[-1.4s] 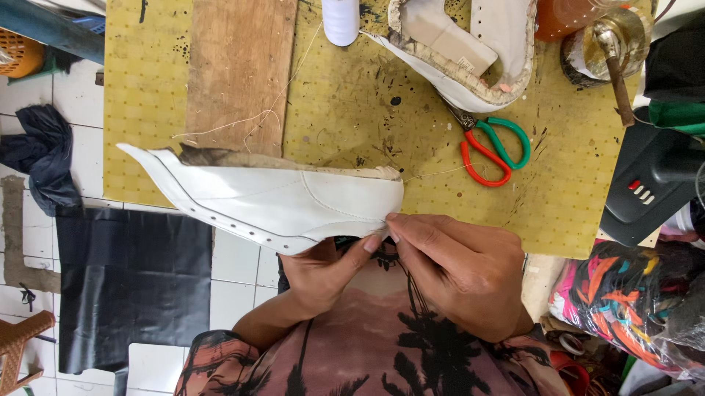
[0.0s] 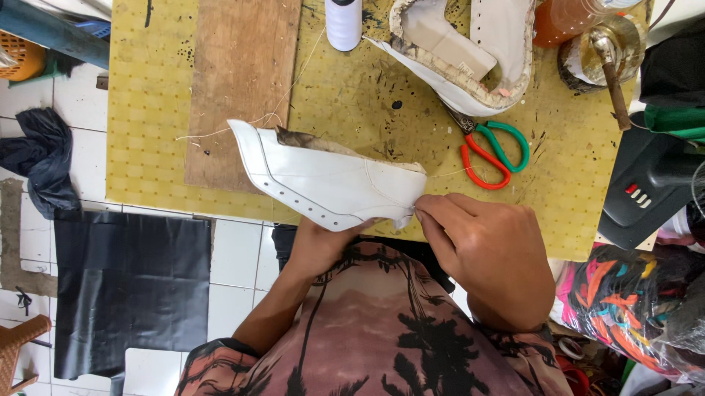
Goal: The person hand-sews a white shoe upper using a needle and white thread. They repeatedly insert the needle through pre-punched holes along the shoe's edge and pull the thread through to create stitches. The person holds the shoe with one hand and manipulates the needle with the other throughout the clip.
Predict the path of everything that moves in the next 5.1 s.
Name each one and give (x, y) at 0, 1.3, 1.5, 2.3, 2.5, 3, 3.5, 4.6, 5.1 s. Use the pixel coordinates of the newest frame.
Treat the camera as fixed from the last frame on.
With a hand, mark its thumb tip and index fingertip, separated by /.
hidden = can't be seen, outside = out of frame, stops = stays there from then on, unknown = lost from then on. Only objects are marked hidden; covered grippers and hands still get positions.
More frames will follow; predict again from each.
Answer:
white shoe upper: (328, 184) (294, 175) (294, 164) (281, 198) (280, 203) (263, 217) (316, 182) (307, 204) (312, 186)
sewing needle (awl): (416, 209) hidden hidden (387, 197) (384, 200) hidden hidden (397, 218) (404, 205)
white thread: (424, 178) (394, 225) (396, 214) (390, 193) (387, 195) (424, 190) hidden (391, 221) (399, 207)
left hand: (376, 227)/(370, 196) (359, 216)/(346, 183) (351, 209)/(338, 179) (362, 220)/(310, 185) (366, 219)/(324, 185) (317, 243)/(294, 202) (343, 227)/(333, 186) (363, 233)/(368, 211) (353, 221)/(360, 217)
right hand: (429, 214)/(423, 216) (420, 239)/(405, 240) (405, 224)/(399, 227) (397, 211)/(380, 208) (393, 208)/(381, 213) (489, 171)/(489, 166) (416, 235)/(423, 217) (402, 210)/(396, 212) (414, 203)/(411, 211)

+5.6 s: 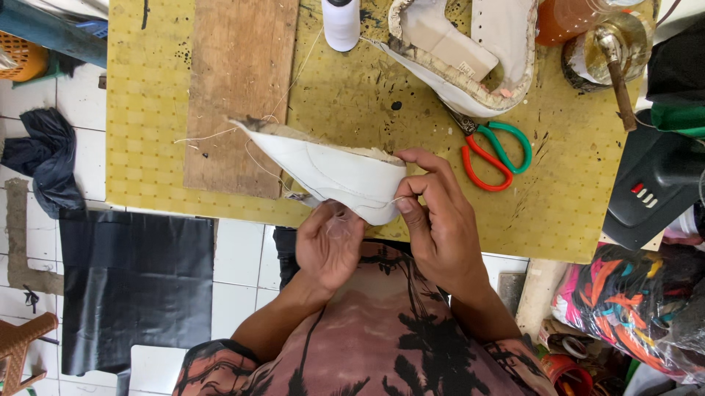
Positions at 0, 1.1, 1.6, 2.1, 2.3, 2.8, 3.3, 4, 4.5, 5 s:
white shoe upper: (336, 176) (299, 244) (298, 261) (282, 226) (278, 185) (268, 176) (282, 178) (280, 177) (279, 185) (306, 212)
sewing needle (awl): (397, 200) (392, 232) (394, 250) hidden hidden hidden hidden hidden hidden hidden
white thread: (397, 199) (389, 232) (391, 251) (390, 201) (418, 175) hidden hidden (424, 148) stops
left hand: (322, 211)/(317, 225) (336, 229)/(336, 230) (339, 227)/(346, 212) (369, 267)/(374, 226) (350, 241)/(332, 214) (348, 227)/(331, 211) (363, 232)/(353, 236) (368, 228)/(355, 204) (380, 231)/(349, 190) (397, 235)/(392, 221)
right hand: (408, 195)/(400, 205) (408, 227)/(400, 240) (413, 247)/(402, 251) (397, 225)/(392, 224) (469, 152)/(459, 161) (465, 210)/(437, 196) (392, 229)/(378, 216) (398, 222)/(380, 208) (412, 224)/(390, 210) (426, 220)/(412, 218)

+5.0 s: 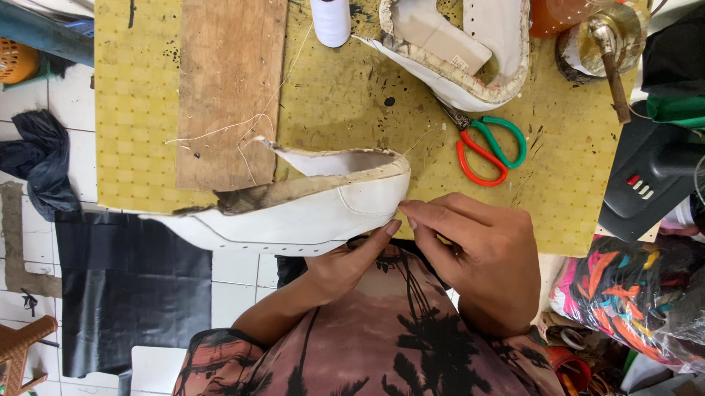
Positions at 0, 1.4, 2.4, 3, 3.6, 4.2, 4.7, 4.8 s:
white shoe upper: (297, 211) (313, 157) (314, 193) (301, 180) (300, 152) (318, 140) (285, 166) (288, 167)
sewing needle (awl): hidden (428, 217) (396, 206) hidden hidden hidden (392, 195) (392, 196)
white thread: (412, 146) (412, 146) hidden hidden (383, 224) (335, 201) (392, 193) (394, 193)
left hand: (390, 232)/(384, 219) (344, 209)/(346, 186) (378, 226)/(376, 197) (370, 236)/(357, 197) (357, 227)/(346, 216) (357, 217)/(349, 209) (371, 221)/(360, 232) (375, 220)/(368, 226)
right hand: (417, 218)/(403, 216) (414, 211)/(405, 209) (404, 212)/(402, 214) (391, 218)/(383, 222) (401, 241)/(392, 249) (389, 261)/(370, 222) (400, 208)/(398, 199) (399, 208)/(398, 200)

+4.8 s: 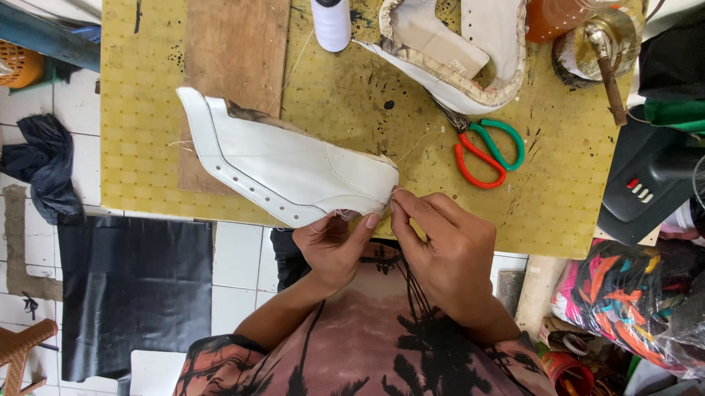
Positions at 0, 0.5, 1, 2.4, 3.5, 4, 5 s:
white shoe upper: (289, 168) (292, 200) (291, 225) (400, 148) (354, 169) (354, 174) (352, 168)
white thread: (392, 192) (396, 196) (395, 198) (441, 185) (347, 204) (383, 205) (363, 211)
left hand: (375, 221)/(368, 226) (394, 226)/(385, 210) (362, 227)/(389, 222) (395, 205)/(378, 183) (377, 213)/(368, 221) (382, 221)/(375, 226) (377, 231)/(372, 216)
right hand: (397, 208)/(396, 200) (408, 202)/(401, 203) (409, 211)/(399, 204) (481, 175)/(483, 182) (421, 215)/(419, 201) (403, 204)/(400, 204) (403, 234)/(403, 225)

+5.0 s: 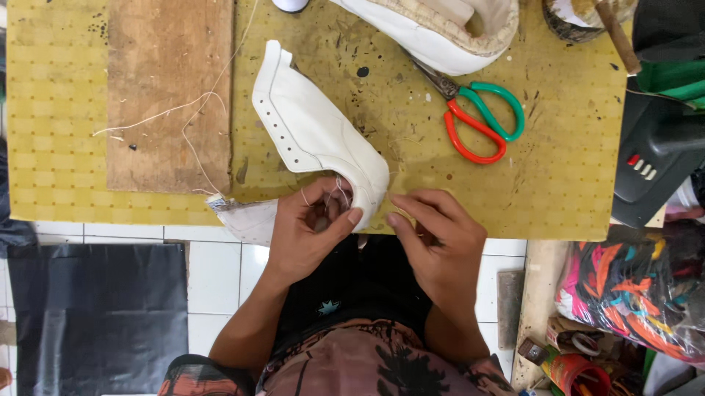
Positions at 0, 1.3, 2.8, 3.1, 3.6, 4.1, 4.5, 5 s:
white shoe upper: (325, 137) (323, 126) (274, 201) (276, 206) (271, 199) (267, 202) stops
white thread: (342, 192) (363, 159) hidden hidden hidden hidden hidden hidden
left hand: (360, 216)/(353, 199) (350, 193)/(349, 206) (332, 247)/(335, 231) (332, 249)/(329, 237) (331, 245)/(318, 214) (332, 247)/(323, 219) (333, 248)/(326, 222) (333, 252)/(324, 226)
right hand: (392, 215)/(393, 204) (408, 206)/(409, 188) (371, 223)/(364, 226) (421, 226)/(414, 199) (361, 253)/(349, 235) (360, 237)/(347, 227) (363, 237)/(347, 228) (372, 238)/(349, 226)

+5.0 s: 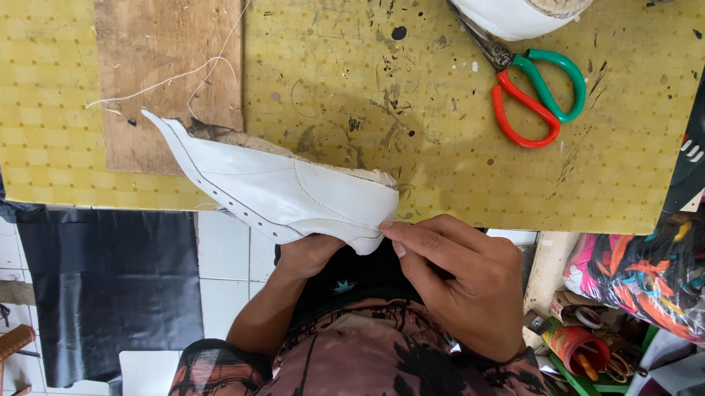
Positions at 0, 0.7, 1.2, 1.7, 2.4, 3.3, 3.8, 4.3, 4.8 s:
white shoe upper: (284, 192) (297, 199) (298, 198) (300, 193) (296, 167) (296, 159) (298, 160) (309, 157) (316, 161)
sewing needle (awl): (381, 228) (399, 226) (399, 225) (406, 227) (400, 209) (396, 205) (405, 211) hidden hidden
white thread: hidden hidden hidden hidden hidden (389, 200) (409, 209) (403, 223) (413, 205)
left hand: (354, 241)/(344, 214) (369, 243)/(369, 226) (360, 246)/(372, 243) (369, 231)/(371, 210) (361, 212)/(362, 199) (377, 211)/(369, 191) (371, 218)/(364, 195) (373, 207)/(353, 239) (382, 213)/(385, 194)
right hand: (411, 244)/(385, 231) (414, 239)/(400, 232) (414, 236)/(404, 237) (420, 232)/(413, 234) (411, 217)/(414, 215) (414, 208)/(407, 205) (428, 213)/(422, 218) (434, 324)/(406, 257) (417, 258)/(413, 230)

